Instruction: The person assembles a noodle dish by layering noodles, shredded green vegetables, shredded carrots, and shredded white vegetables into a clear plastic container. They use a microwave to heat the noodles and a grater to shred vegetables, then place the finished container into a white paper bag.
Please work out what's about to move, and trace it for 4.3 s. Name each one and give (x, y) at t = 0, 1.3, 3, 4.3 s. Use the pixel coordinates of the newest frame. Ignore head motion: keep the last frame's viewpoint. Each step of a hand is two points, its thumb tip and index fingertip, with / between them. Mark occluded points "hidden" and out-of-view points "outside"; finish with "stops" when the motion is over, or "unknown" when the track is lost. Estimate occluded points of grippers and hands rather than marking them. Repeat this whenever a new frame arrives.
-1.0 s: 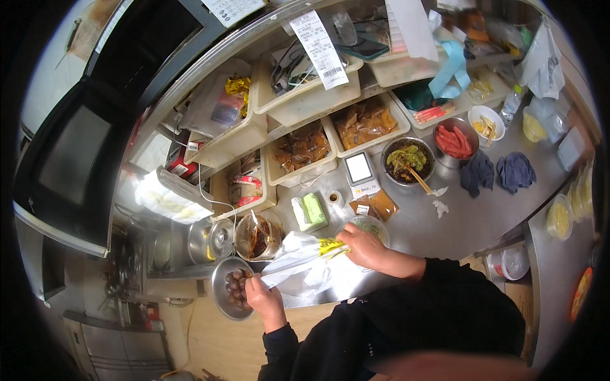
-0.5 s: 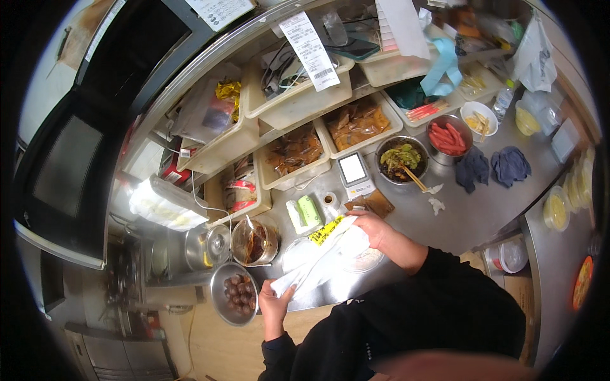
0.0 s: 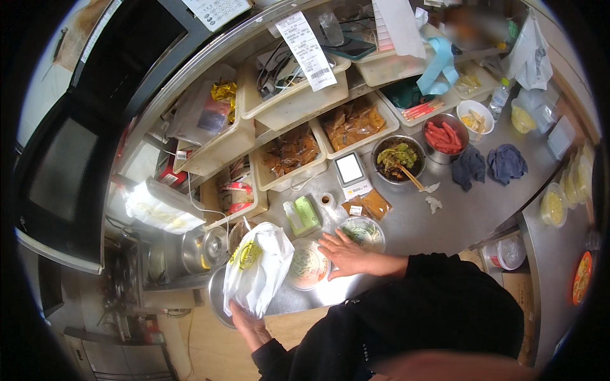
clear lidded container of noodles and vegetables: (360, 238) (392, 228) (403, 224) (403, 224)
clear lidded container of noodles and vegetables: (305, 264) (305, 264) (305, 264) (330, 261)
left hand: (229, 300)/(237, 290) (233, 295)/(241, 286) (233, 293)/(240, 283) (249, 292)/(232, 289)
right hand: (330, 278)/(320, 245) (365, 261)/(356, 236) (338, 258)/(342, 234) (347, 256)/(347, 262)

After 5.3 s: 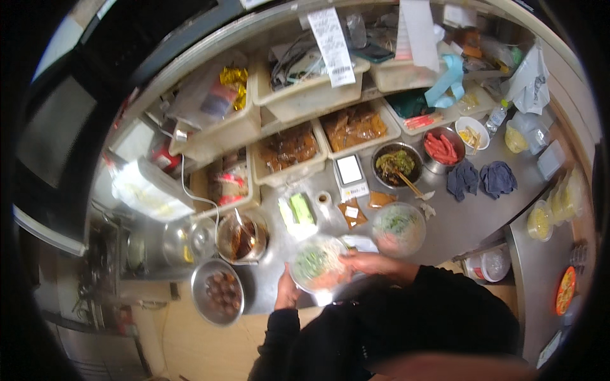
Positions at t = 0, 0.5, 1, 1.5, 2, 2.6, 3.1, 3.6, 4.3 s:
white plastic bag with yellow print: (334, 276) (328, 260) (323, 255) (327, 254) (326, 251) (318, 257) (324, 252) (330, 247) (307, 258)
clear lidded container of noodles and vegetables: (398, 230) (398, 230) (398, 230) (398, 230) (398, 230) (398, 230) (398, 230) (400, 228) (320, 255)
clear lidded container of noodles and vegetables: (321, 264) (332, 259) (332, 246) (332, 246) (332, 246) (332, 246) (332, 246) (332, 246) hidden
left hand: (290, 262)/(303, 260) (296, 275)/(294, 268) (289, 265)/(279, 254) (294, 272)/(273, 250) (295, 272)/(272, 251) (283, 268)/(261, 240) (287, 271)/(266, 243) (291, 262)/(273, 240) (283, 276)/(260, 247)
right hand: (338, 257)/(332, 267) (340, 248)/(339, 252) (356, 229)/(358, 213) (346, 231)/(341, 226) (323, 254)/(322, 236) (326, 250)/(330, 239) (362, 250)/(355, 244) (415, 231)/(412, 235) (340, 242)/(337, 243)

